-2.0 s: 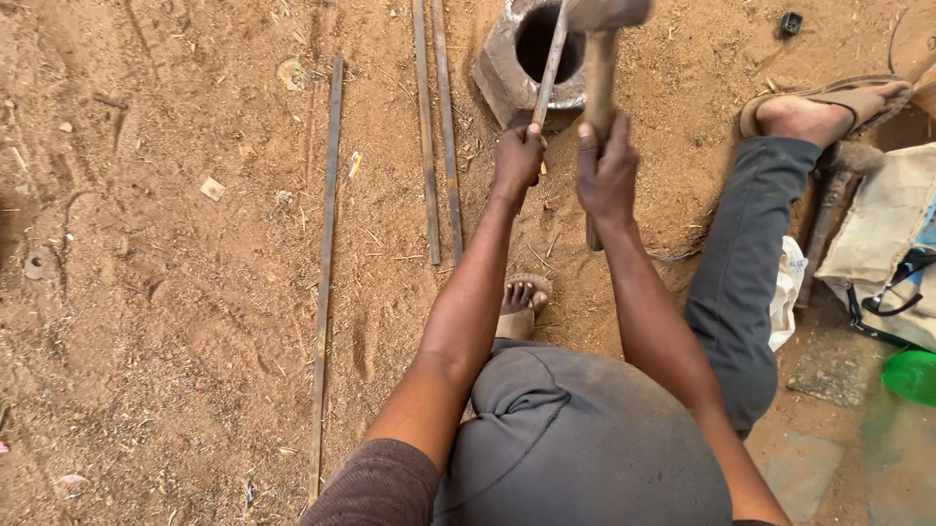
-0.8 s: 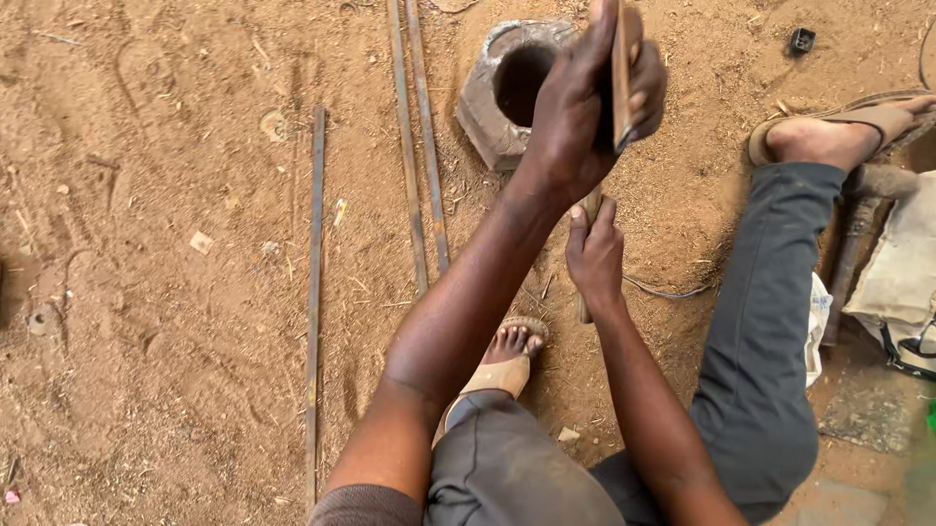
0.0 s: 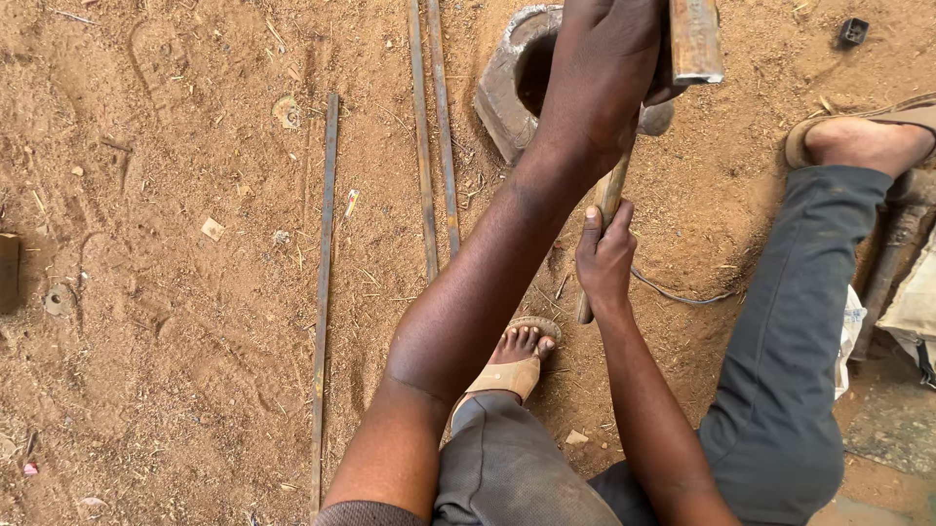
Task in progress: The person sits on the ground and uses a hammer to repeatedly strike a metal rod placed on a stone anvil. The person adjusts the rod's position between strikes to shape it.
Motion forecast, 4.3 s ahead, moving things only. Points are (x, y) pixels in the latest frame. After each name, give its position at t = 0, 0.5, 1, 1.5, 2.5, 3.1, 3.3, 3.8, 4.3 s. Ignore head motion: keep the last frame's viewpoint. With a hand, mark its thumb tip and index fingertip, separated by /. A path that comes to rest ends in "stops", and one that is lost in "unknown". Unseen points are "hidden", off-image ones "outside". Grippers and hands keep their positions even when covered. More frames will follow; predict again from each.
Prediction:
wooden-handled hammer: (610, 193) (615, 172) (643, 98) (603, 48) (611, 243) (608, 266) (605, 273) (609, 252) (618, 256)
flat metal rod: (695, 37) (572, 76) (542, 86) (549, 93) (538, 102) (519, 115) (516, 132) (453, 146) (453, 146)
flat metal rod: (323, 295) (323, 295) (323, 295) (323, 295) (323, 295) (323, 295) (323, 295) (323, 295) (344, 293)
left hand: outside/(682, 24) (569, 154)/(578, 158) (501, 219)/(506, 212) (499, 254)/(495, 223) (518, 239)/(528, 252) (542, 236)/(562, 248) (532, 234)/(560, 252) (397, 314)/(388, 300) (339, 401)/(330, 400)
right hand: (594, 206)/(600, 206) (598, 202)/(601, 200) (620, 142)/(635, 125) (587, 86)/(608, 76) (600, 277)/(617, 263) (593, 301)/(600, 295) (592, 302)/(599, 297) (581, 304)/(587, 301) (564, 303)/(570, 302)

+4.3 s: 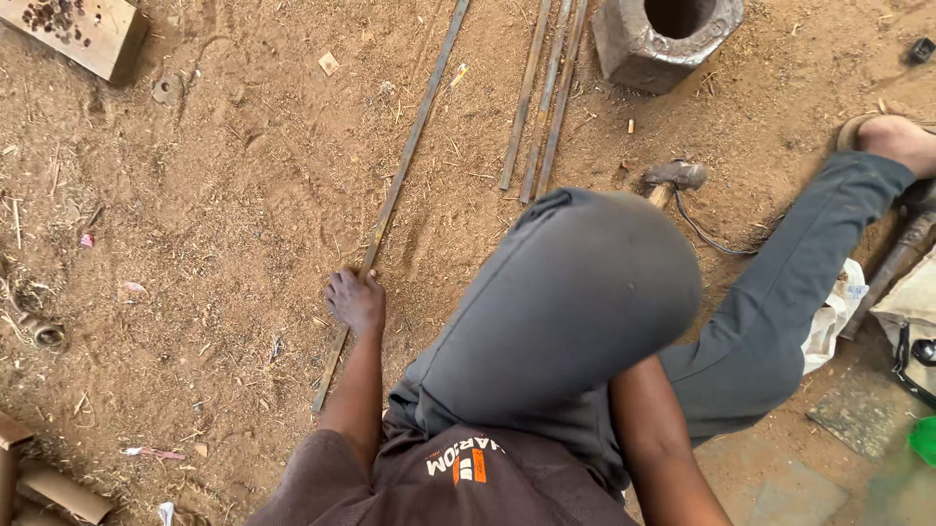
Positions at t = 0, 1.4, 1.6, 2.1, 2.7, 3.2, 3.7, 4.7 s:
wooden-handled hammer: (661, 194) (717, 105) (728, 13) (735, 68) (752, 52) (759, 48) (742, 41) (656, 215)
flat metal rod: (398, 183) (513, 160) (507, 168) (511, 159) (512, 165) (511, 169) (507, 178) (650, 26)
left hand: (367, 278)/(359, 275) (451, 222)/(451, 213) (452, 221)/(453, 211) (451, 225)/(445, 217) (455, 228)/(447, 219) (454, 233)/(448, 221) (458, 233)/(453, 221) (621, 41)/(623, 61)
right hand: (602, 230)/(604, 234) outside (728, 18)/(719, 29) outside outside outside (734, 54)/(733, 61) (646, 277)/(650, 276)

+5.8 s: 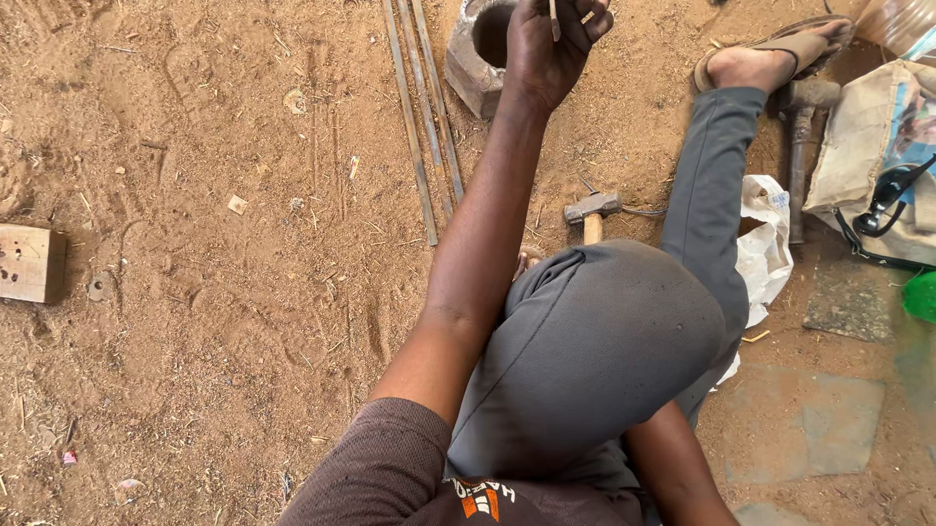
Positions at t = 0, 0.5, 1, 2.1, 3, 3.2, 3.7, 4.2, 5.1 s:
wooden-handled hammer: (592, 225) (594, 225) (594, 228) (567, 135) (535, 71) (555, 65) (541, 62) (557, 84) (556, 118)
flat metal rod: (554, 18) (557, 26) (549, 51) (493, 91) (487, 99) (485, 112) (480, 121) (481, 122) (511, 52)
left hand: outside outside (548, 11)/(573, 23) (479, 146)/(487, 173) (472, 182)/(481, 206) (467, 193)/(477, 222) (458, 222)/(471, 251) (453, 231)/(468, 257) (515, 93)/(517, 123)
right hand: (598, 276)/(602, 275) (599, 278)/(601, 277) (595, 279)/(597, 278) (555, 166)/(563, 167) (532, 82)/(547, 65) (546, 59)/(557, 56) (532, 54)/(549, 41) (549, 102)/(561, 99) (549, 149)/(561, 146)

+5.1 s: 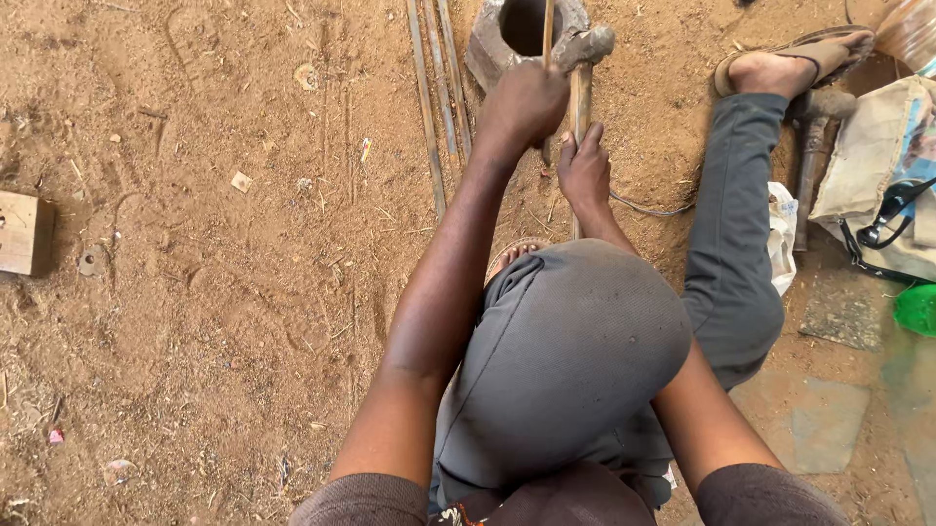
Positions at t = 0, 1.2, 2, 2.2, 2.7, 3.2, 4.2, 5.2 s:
wooden-handled hammer: (581, 105) (566, 61) (579, 125) (578, 126) (578, 100) (581, 93) (550, 75) (586, 89)
flat metal rod: (548, 32) (510, 96) (575, 29) (579, 32) (544, 75) (526, 74) (519, 61) outside
left hand: (549, 77)/(546, 109) (483, 215)/(488, 227) outside/(593, 25) outside/(599, 22) (525, 152)/(538, 168) (505, 168)/(508, 188) (509, 70)/(514, 80) outside
right hand: (570, 138)/(583, 135) (556, 79)/(566, 73) (566, 134)/(597, 115) (565, 138)/(599, 113) (570, 131)/(585, 124) (574, 113)/(576, 123) (553, 92)/(562, 84) (576, 115)/(586, 118)

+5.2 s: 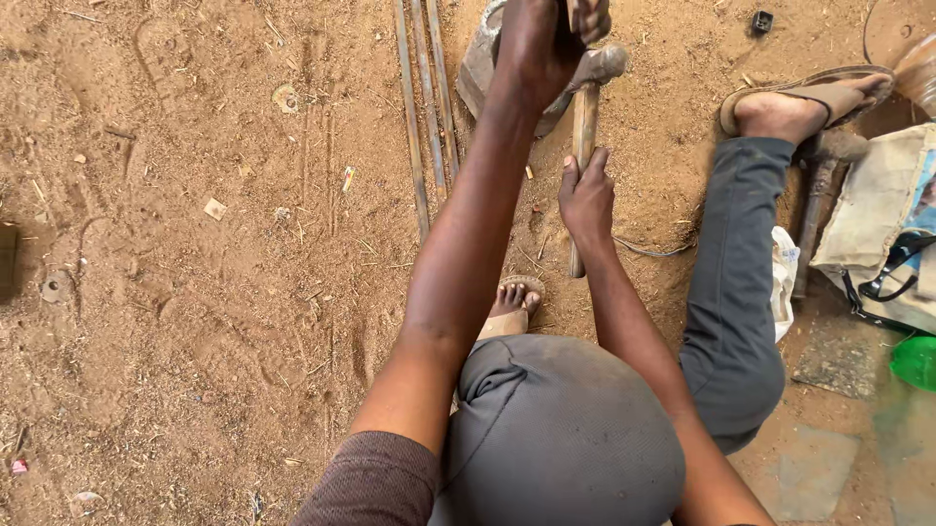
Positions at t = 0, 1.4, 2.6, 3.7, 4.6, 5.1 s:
wooden-handled hammer: (585, 131) (555, 88) (573, 216) (560, 250) (591, 145) (573, 103)
flat metal rod: (572, 15) (469, 230) (474, 182) (568, 142) (479, 230) (481, 232)
left hand: outside (411, 441)/(413, 462) (417, 353)/(429, 359) (558, 124)/(584, 150) (408, 446)/(414, 446) (417, 473)/(422, 464)
right hand: (573, 158)/(584, 161) (547, 97)/(559, 83) (569, 236)/(574, 236) (575, 358)/(571, 359) (571, 176)/(583, 166) (560, 114)/(571, 111)

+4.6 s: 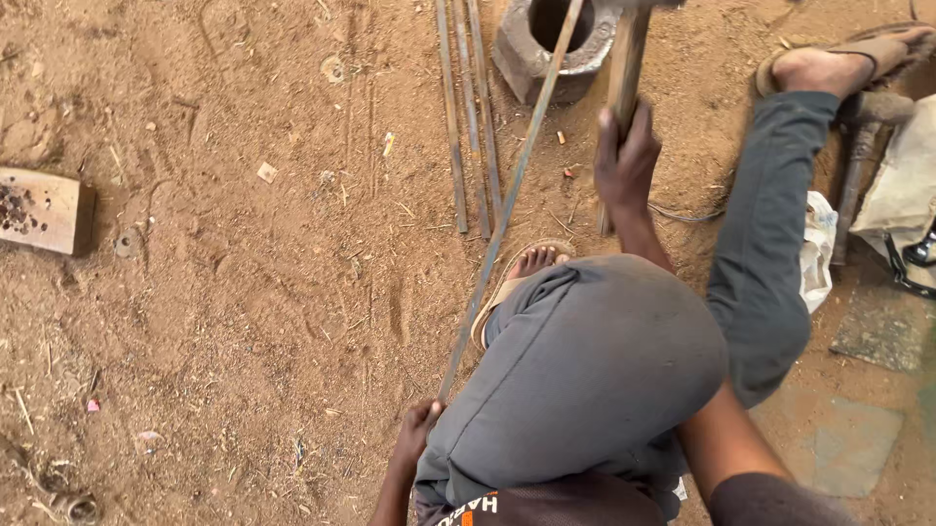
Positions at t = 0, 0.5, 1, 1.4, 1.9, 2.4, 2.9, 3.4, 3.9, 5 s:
wooden-handled hammer: (624, 85) (605, 61) (610, 93) (593, 114) (608, 115) (584, 82) (604, 117) (581, 38) (592, 25) (628, 277)
flat metal rod: (512, 197) (514, 201) (510, 188) (549, 125) (600, 100) (601, 96) (506, 151) (496, 198) (486, 200) (546, 125)
left hand: (441, 403)/(446, 406) (449, 433)/(453, 426) (443, 371)/(448, 368) (520, 218)/(538, 230) (582, 107)/(622, 129) (581, 109)/(615, 150) (456, 327)/(462, 342) (429, 415)/(427, 437) (420, 426)/(421, 448) (417, 311)/(420, 299)
right hand: (606, 114)/(617, 108) (594, 71)/(603, 70) (599, 109)/(610, 109) (584, 141)/(602, 133) (585, 158)/(595, 130) (583, 158)/(595, 153) (596, 139)/(604, 142) (581, 52)/(592, 47) (582, 35)/(592, 35) (610, 287)/(617, 283)

